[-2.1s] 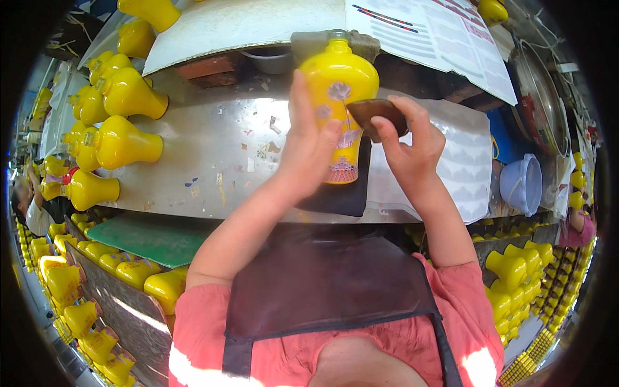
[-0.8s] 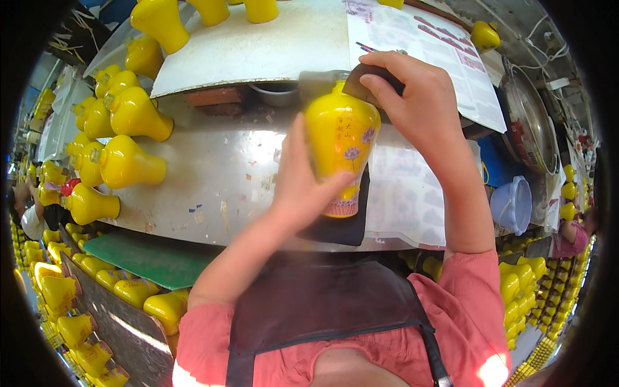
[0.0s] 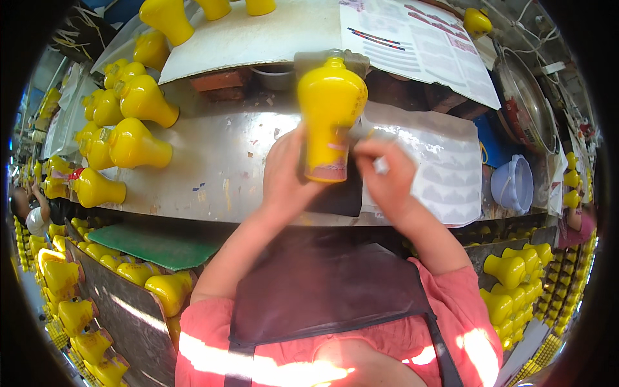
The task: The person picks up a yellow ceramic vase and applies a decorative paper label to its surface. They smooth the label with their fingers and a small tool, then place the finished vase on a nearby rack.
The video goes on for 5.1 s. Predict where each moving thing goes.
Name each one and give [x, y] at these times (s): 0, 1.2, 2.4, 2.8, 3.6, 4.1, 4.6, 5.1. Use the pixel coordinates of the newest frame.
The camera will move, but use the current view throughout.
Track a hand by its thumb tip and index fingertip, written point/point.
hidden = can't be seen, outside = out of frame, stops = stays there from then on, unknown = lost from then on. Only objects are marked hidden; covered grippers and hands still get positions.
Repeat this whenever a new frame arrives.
brown scraper tool: [354, 147] [421, 135] [390, 83] [402, 86] [407, 94] [405, 93] [456, 112] [454, 129]
thin patterned decal strip: [378, 43] [378, 43] [364, 40] [366, 46] [369, 49] [369, 44] [383, 66] [393, 69]
left hand: [333, 173]/[308, 122] [334, 118]/[298, 74] [318, 76]/[314, 54] [324, 31]/[341, 38] [331, 32]/[348, 42] [348, 32]/[360, 42] [374, 55]/[376, 70] [378, 73]/[370, 89]
right hand: [360, 150]/[361, 146] [415, 92]/[407, 96] [374, 51]/[379, 53] [381, 56]/[380, 53] [385, 63]/[382, 59] [383, 60]/[382, 58] [407, 61]/[403, 63] [409, 76]/[402, 74]

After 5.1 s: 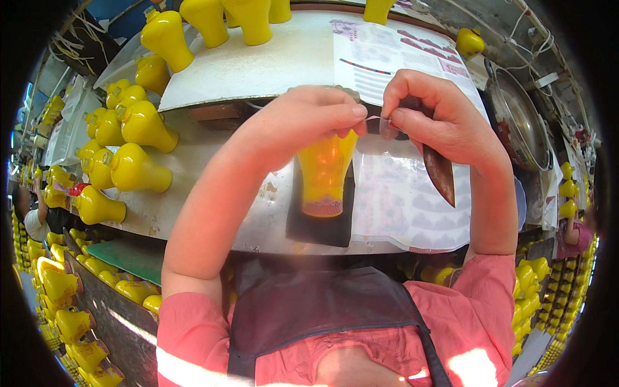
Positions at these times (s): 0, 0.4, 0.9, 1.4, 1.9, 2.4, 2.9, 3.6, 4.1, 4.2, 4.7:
yellow vase with floral decals: [325, 158] [325, 158] [325, 158] [331, 172] [333, 181] [333, 181] [333, 182] [335, 181] stops
brown scraper tool: [437, 166] [405, 157] [373, 148] [386, 189] [392, 200] [399, 196] [395, 195] [397, 200] stops
thin patterned decal strip: [373, 118] [342, 109] [335, 105] [345, 133] [343, 152] [343, 154] [340, 153] [334, 153] stops
left hand: [364, 114]/[357, 129] [330, 100]/[321, 108] [319, 100]/[309, 110] [327, 129]/[320, 129] [326, 146]/[320, 140] [327, 147]/[321, 143] [325, 145]/[322, 140] [316, 138]/[317, 135] [313, 121]/[311, 116] [311, 134]/[311, 126] [317, 151]/[329, 137]
right hand: [394, 115]/[388, 114] [364, 118]/[361, 121] [347, 105]/[354, 117] [364, 139]/[369, 143] [365, 150]/[370, 153] [367, 148]/[367, 147] [354, 148]/[350, 134] [358, 153]/[355, 135] stops

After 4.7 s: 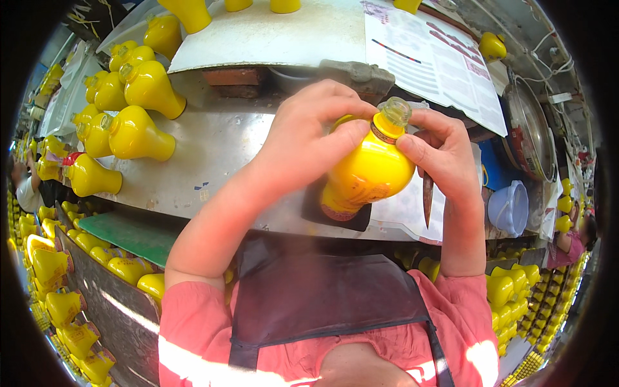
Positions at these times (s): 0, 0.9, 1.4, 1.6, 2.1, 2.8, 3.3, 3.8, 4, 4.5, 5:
yellow vase with floral decals: [368, 164] [356, 161] [356, 169] [358, 171] [353, 162] [347, 156] [353, 153] [352, 148] [352, 148] [351, 138] [350, 143]
brown scraper tool: [427, 192] [416, 203] [412, 203] [417, 207] [419, 196] [405, 181] [410, 178] [408, 172] [407, 170] [402, 162] [405, 161]
thin patterned decal strip: [381, 135] [380, 134] [383, 147] [384, 152] [376, 138] [356, 126] [372, 117] [368, 111] [369, 109] [361, 99] [358, 101]
left hand: [355, 127]/[367, 114] [389, 117]/[378, 100] [376, 136]/[370, 120] [389, 144]/[379, 126] [368, 129]/[374, 108] [347, 128]/[363, 93] [365, 121]/[366, 87] [355, 113]/[362, 80] [359, 108]/[360, 80] [356, 92]/[363, 66] [352, 95]/[365, 69]
right hand: [397, 140]/[391, 118] [400, 138]/[397, 140] [395, 137]/[394, 138] [402, 140]/[398, 140] [399, 135]/[394, 127] [378, 126]/[381, 117] [385, 117]/[379, 106] [383, 108]/[376, 98] [381, 105]/[375, 97] [383, 99]/[381, 93] [374, 96]/[380, 93]

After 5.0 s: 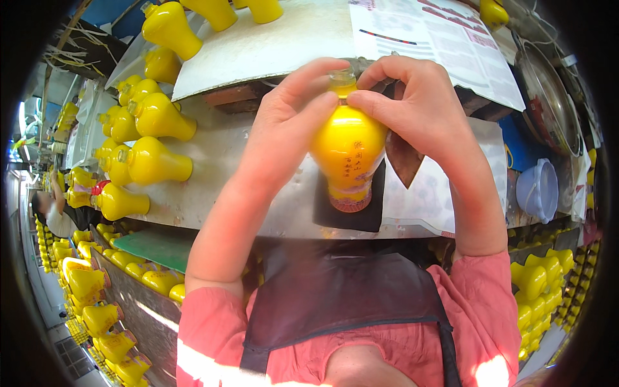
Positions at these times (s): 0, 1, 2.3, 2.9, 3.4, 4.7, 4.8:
yellow vase with floral decals: [347, 145] [344, 162] [351, 190] [352, 177] [353, 168] [356, 184] [353, 185]
brown scraper tool: [404, 157] [393, 211] [392, 249] [411, 213] [413, 188] hidden hidden
thin patterned decal strip: [342, 102] hidden hidden [355, 147] [351, 130] hidden hidden
left hand: [332, 97]/[343, 66] [345, 98]/[352, 86] [351, 152]/[344, 136] [345, 126]/[354, 100] [346, 136]/[346, 82] [368, 136]/[361, 121] [363, 139]/[355, 123]
right hand: [359, 93]/[367, 88] [374, 141]/[354, 134] [373, 192]/[360, 190] [390, 146]/[381, 124] [364, 125]/[366, 102] [385, 186]/[371, 182] [379, 188]/[366, 185]

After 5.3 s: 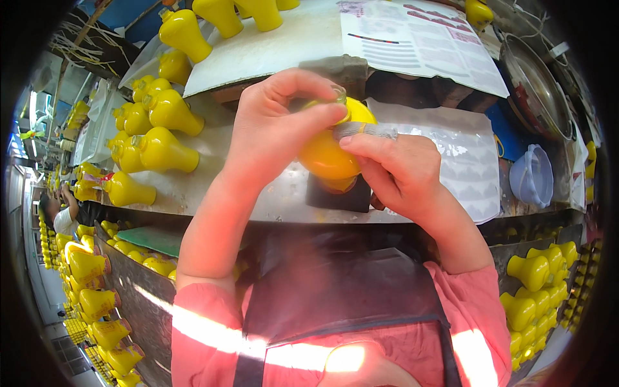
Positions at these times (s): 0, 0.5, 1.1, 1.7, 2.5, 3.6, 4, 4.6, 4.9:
yellow vase with floral decals: [334, 150] [337, 143] [333, 143] [331, 146] [330, 154] [252, 191] [89, 286] [98, 281] [92, 290]
brown scraper tool: [377, 200] [395, 166] [374, 189] [379, 191] [386, 190] [383, 133] [364, 100] [346, 104] [345, 114]
thin patterned decal strip: hidden [336, 113] hidden hidden [328, 132] hidden hidden hidden hidden
left hand: [335, 111]/[332, 99] [324, 106]/[329, 84] [325, 95]/[327, 77] [324, 97]/[323, 82] [320, 121]/[318, 107] [207, 179]/[194, 181] [62, 262]/[67, 270] [76, 270]/[78, 276] [59, 245]/[53, 245]
right hand: [361, 148]/[345, 144] [356, 104]/[352, 95] [358, 122]/[341, 111] [361, 129]/[339, 119] [359, 123]/[348, 110] [344, 79]/[326, 74] [316, 49]/[300, 46] [301, 66]/[291, 68] [299, 76]/[290, 84]

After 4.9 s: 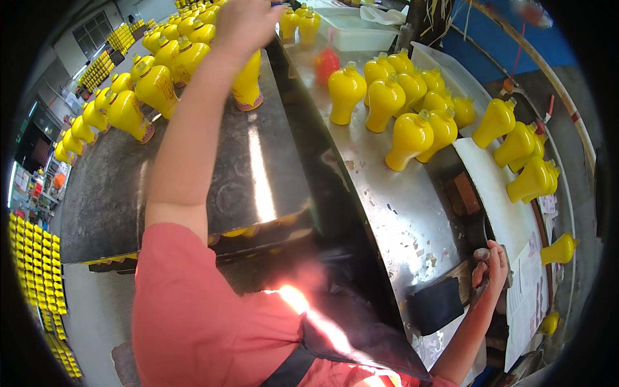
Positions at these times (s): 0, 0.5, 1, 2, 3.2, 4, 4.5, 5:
brown scraper tool: [480, 288] [476, 315] [467, 320] [440, 329] [429, 334] [491, 347] [515, 317] [511, 315]
plain yellow vase: [409, 140] [410, 144] [468, 231] [471, 283] [471, 279] [470, 278] [461, 280] [463, 280]
left hand: [285, 9]/outside [423, 130]/[425, 119] [493, 212]/[499, 200] [479, 283]/[480, 269] [465, 290]/[477, 252] [456, 290]/[471, 255] [447, 294]/[465, 260] [448, 295]/[467, 260]
right hand: [497, 248]/[489, 241] [488, 279]/[478, 277] [480, 290]/[485, 275] [464, 303]/[482, 298] [455, 310]/[475, 302] [515, 329]/[522, 325] [529, 305]/[528, 302] [523, 294]/[525, 291]

